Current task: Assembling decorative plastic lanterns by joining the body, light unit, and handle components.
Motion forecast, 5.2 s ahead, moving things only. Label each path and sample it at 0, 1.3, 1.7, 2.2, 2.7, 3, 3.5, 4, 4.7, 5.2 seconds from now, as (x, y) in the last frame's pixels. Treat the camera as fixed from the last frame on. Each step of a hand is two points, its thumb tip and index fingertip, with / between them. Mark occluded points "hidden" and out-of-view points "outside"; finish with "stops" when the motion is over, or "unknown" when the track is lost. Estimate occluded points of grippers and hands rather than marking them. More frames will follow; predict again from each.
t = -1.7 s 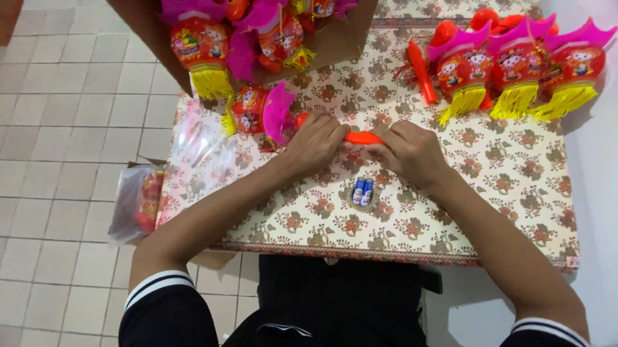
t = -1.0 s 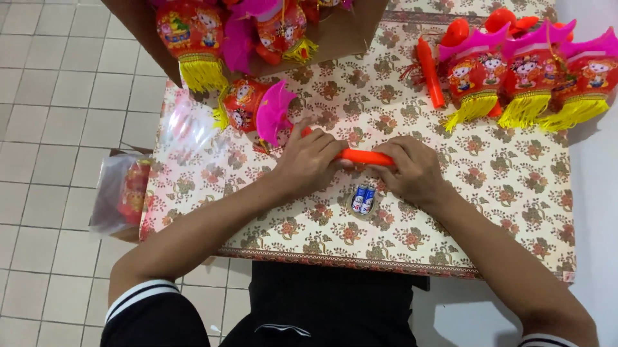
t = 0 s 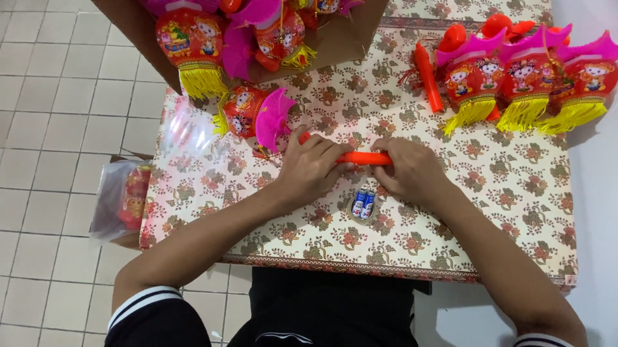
orange plastic handle tube: (375, 159) (366, 157) (377, 150) (360, 172) (355, 170) (354, 164) (360, 178) (364, 173) (379, 175) (388, 166)
blue and white AA battery: (358, 203) (358, 203) (358, 203) (358, 203) (359, 205) (373, 181) (384, 181) hidden hidden hidden
blue and white AA battery: (368, 205) (368, 205) (368, 205) (368, 205) (368, 206) (379, 190) (380, 191) (393, 175) (404, 157) (367, 161)
left hand: (353, 163)/(349, 149) (352, 164)/(346, 152) (344, 155)/(336, 151) (361, 184)/(369, 158) (353, 177)/(363, 154) (351, 174)/(361, 151) (361, 187)/(372, 167) (363, 184)/(374, 162) (357, 171)/(362, 156) (347, 165)/(347, 153)
right hand: (374, 167)/(376, 151) (373, 162)/(369, 148) (375, 153)/(377, 139) (362, 180)/(365, 168) (359, 208)/(366, 194) (377, 181)/(379, 172) (370, 188)/(376, 172) (389, 181)/(414, 179) (400, 168)/(394, 153) (369, 173)/(369, 159)

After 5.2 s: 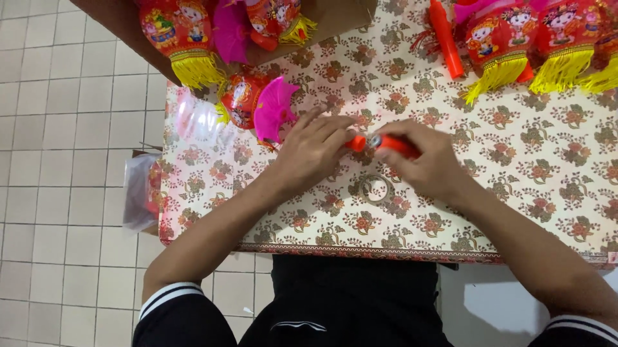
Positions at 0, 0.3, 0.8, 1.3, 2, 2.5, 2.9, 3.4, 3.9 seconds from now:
orange plastic handle tube: (398, 146) (391, 151) (385, 155) (388, 162) (383, 143) (387, 145) (391, 141) (382, 148) (377, 151)
left hand: (354, 146)/(354, 133) (364, 161)/(365, 147) (364, 165)/(363, 149) (363, 166)/(366, 155) (358, 152)/(360, 134) (361, 156)/(359, 138) (357, 150)/(355, 135) (360, 157)/(359, 141) (364, 161)/(357, 148)
right hand: (377, 155)/(377, 139) (372, 162)/(376, 141) (372, 162)/(380, 154) (371, 166)/(374, 152) (390, 145)/(381, 136) (389, 139)/(392, 148) (383, 144)/(387, 140) (391, 141)/(394, 151) (382, 147)/(383, 148)

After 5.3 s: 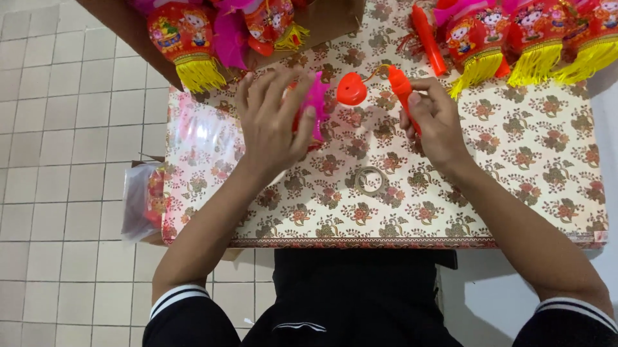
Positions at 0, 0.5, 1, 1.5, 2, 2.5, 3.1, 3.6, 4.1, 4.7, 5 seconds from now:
red lantern with pink roof and yellow tassel: (292, 108) (289, 94) (317, 124) (320, 128) (323, 128) (323, 128) (300, 107) (301, 107) (278, 102) stops
orange plastic handle tube: (406, 98) (404, 108) (392, 120) (389, 122) (394, 121) (393, 118) (388, 113) (387, 116) (365, 141) (378, 149) (378, 151)
left hand: (310, 104)/(312, 77) (309, 103)/(294, 76) (281, 101)/(298, 88) (285, 99)/(292, 80) (286, 94)/(299, 78) (282, 100)/(291, 89) (302, 100)/(298, 80) (308, 99)/(304, 82) (342, 129)/(351, 111) (354, 138)/(358, 136) (355, 142)/(355, 137)
right hand: (414, 94)/(402, 89) (412, 97)/(386, 97) (387, 139)/(397, 121) (388, 132)/(397, 126) (395, 119)/(400, 113) (396, 114)/(395, 113) (390, 118)/(392, 114) (387, 120)/(389, 115) (370, 142)/(365, 143) (368, 144)/(359, 142) (363, 155)/(358, 140)

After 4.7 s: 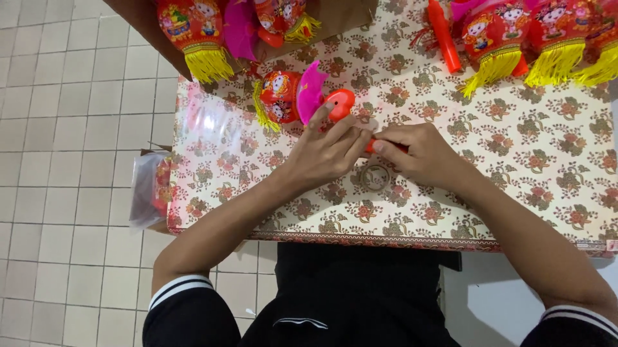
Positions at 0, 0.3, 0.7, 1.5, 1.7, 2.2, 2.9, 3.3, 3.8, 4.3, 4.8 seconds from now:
left hand: (360, 134)/(364, 132) (361, 139)/(362, 133) (360, 135)/(359, 130) (361, 143)/(359, 129) (359, 145)/(362, 134) (364, 146)/(362, 133) (362, 145)/(363, 137) (366, 149)/(364, 134) stops
right hand: (375, 141)/(365, 139) (369, 152)/(365, 136) (370, 141)/(370, 140) (368, 150)/(371, 134) (372, 157)/(373, 140) (370, 155)/(370, 139) (374, 155)/(370, 138) (364, 149)/(367, 135) stops

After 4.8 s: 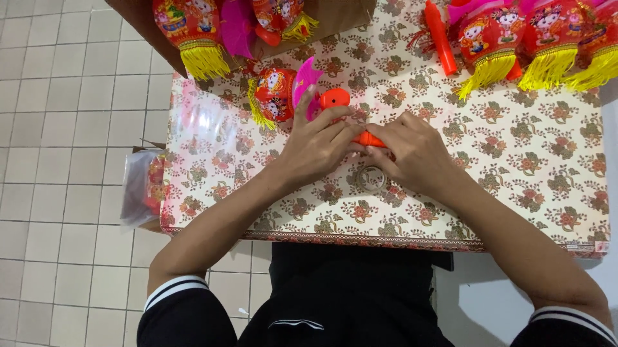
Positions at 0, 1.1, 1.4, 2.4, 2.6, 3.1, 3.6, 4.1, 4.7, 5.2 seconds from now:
orange plastic handle tube: (377, 142) (395, 171) (397, 172) (401, 164) (409, 154) (403, 147) (425, 128) (391, 150) (376, 152) (375, 144)
left hand: (367, 147)/(361, 127) (361, 138)/(353, 121) (360, 138)/(354, 123) (356, 136)/(355, 125) (361, 144)/(355, 130) (355, 138)/(354, 128) (370, 148)/(367, 132) (368, 157)/(368, 137) (372, 159)/(367, 140) (369, 153)/(366, 133)
right hand: (366, 151)/(369, 133) (389, 178)/(377, 173) (394, 181)/(373, 171) (420, 191)/(367, 164) (419, 174)/(381, 171) (408, 174)/(387, 176) (397, 144)/(392, 138) (383, 156)/(381, 146) (374, 161)/(376, 148) (370, 153)/(377, 138)

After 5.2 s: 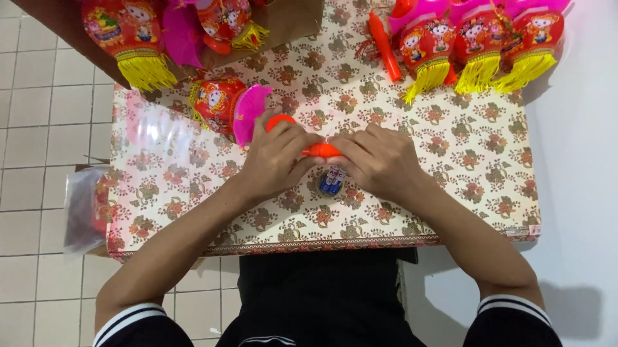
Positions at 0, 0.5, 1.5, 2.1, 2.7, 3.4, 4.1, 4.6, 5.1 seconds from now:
red lantern with pink roof and yellow tassel: (228, 107) (228, 107) (228, 107) (228, 107) (233, 103) (249, 102) (302, 128) (299, 125) (316, 132)
orange plastic handle tube: (330, 150) (333, 145) (327, 151) (329, 157) (349, 128) (349, 117) (373, 105) (362, 110) (358, 123)
left hand: (326, 160)/(322, 140) (324, 155)/(319, 136) (325, 159)/(318, 142) (324, 166)/(314, 149) (280, 115)/(265, 87) (258, 131)/(240, 55) (295, 146)/(292, 114) (290, 136)/(291, 105) (301, 144)/(303, 100)
right hand: (326, 160)/(332, 144) (330, 155)/(335, 138) (336, 154)/(336, 146) (326, 160)/(328, 152) (345, 135)/(350, 123) (342, 127)/(346, 110) (374, 119)/(363, 117) (365, 117)/(353, 124) (320, 160)/(340, 111)

